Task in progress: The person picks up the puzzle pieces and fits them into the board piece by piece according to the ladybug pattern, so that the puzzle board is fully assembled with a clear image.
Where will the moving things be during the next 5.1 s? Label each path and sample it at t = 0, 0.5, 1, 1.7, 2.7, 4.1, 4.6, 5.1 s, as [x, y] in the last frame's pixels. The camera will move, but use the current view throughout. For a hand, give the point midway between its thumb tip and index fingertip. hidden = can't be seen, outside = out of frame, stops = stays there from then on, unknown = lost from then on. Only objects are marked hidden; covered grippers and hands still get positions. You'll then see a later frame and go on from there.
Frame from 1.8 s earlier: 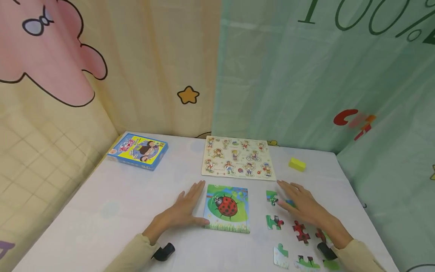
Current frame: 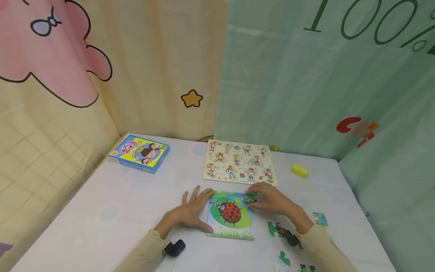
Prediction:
green corner puzzle piece with ladybug antenna: [250, 199] [224, 201] [218, 199] stops
right hand: [246, 203] [221, 204] [215, 206] [215, 205] [265, 200] [289, 215] stops

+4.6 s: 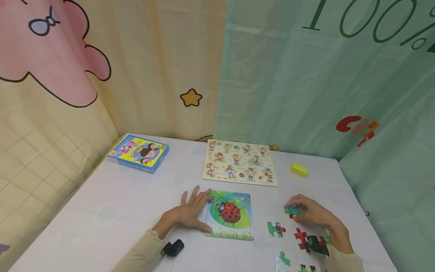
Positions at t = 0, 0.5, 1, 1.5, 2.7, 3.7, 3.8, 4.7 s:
blue-green edge puzzle piece with red tab: [293, 212] [294, 211] [289, 207] [278, 202] [230, 201] stops
right hand: [288, 216] [288, 215] [283, 211] [273, 206] [224, 206] stops

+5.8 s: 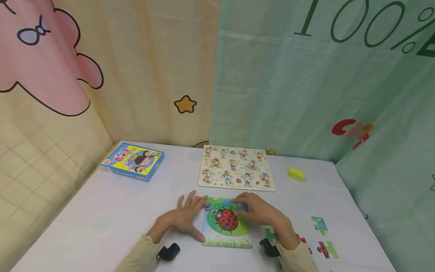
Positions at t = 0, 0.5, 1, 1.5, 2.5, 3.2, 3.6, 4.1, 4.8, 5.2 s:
blue and green corner puzzle piece: [319, 224] [319, 224] [319, 224] [319, 224] [318, 219] [286, 209] [248, 204] [243, 203] stops
right hand: [233, 209] [266, 204] [281, 209] [307, 219] [312, 220] [283, 206] [249, 200] [241, 200] stops

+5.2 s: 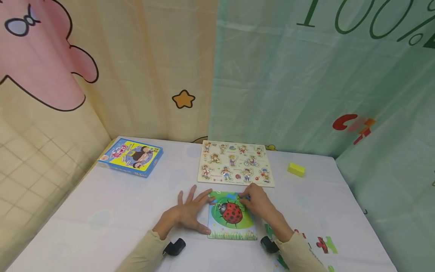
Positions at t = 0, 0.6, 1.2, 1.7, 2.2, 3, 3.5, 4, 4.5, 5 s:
green puzzle piece with ladybug face and red tab: [269, 230] [269, 230] [269, 230] [269, 230] [269, 230] [274, 231] [261, 225] [239, 218] [220, 215] [217, 214]
right hand: [239, 200] [236, 204] [237, 203] [249, 204] [264, 227] [269, 235] [257, 229] [236, 221] [218, 217] [215, 218]

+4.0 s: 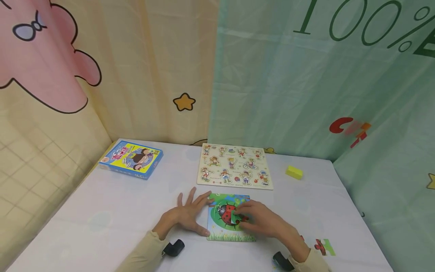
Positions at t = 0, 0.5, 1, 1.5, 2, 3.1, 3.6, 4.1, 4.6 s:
green puzzle piece with ladybug face and red tab: [239, 218] [220, 215] stops
right hand: [235, 222] [217, 218] [214, 219] [216, 219] [216, 218] [264, 227] [288, 243] [291, 245] [292, 248]

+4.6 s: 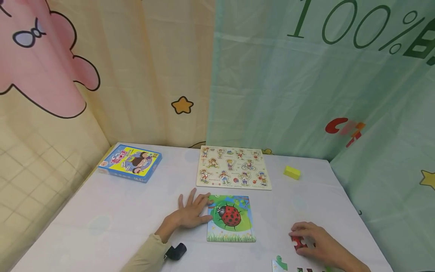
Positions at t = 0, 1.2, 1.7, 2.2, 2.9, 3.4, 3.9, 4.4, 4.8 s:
red puzzle piece with black spots: [298, 242] [246, 219] [229, 214] [226, 216] [226, 217] [227, 218] [227, 215] stops
right hand: [291, 247] [238, 224] [222, 217] [219, 218] [221, 219] stops

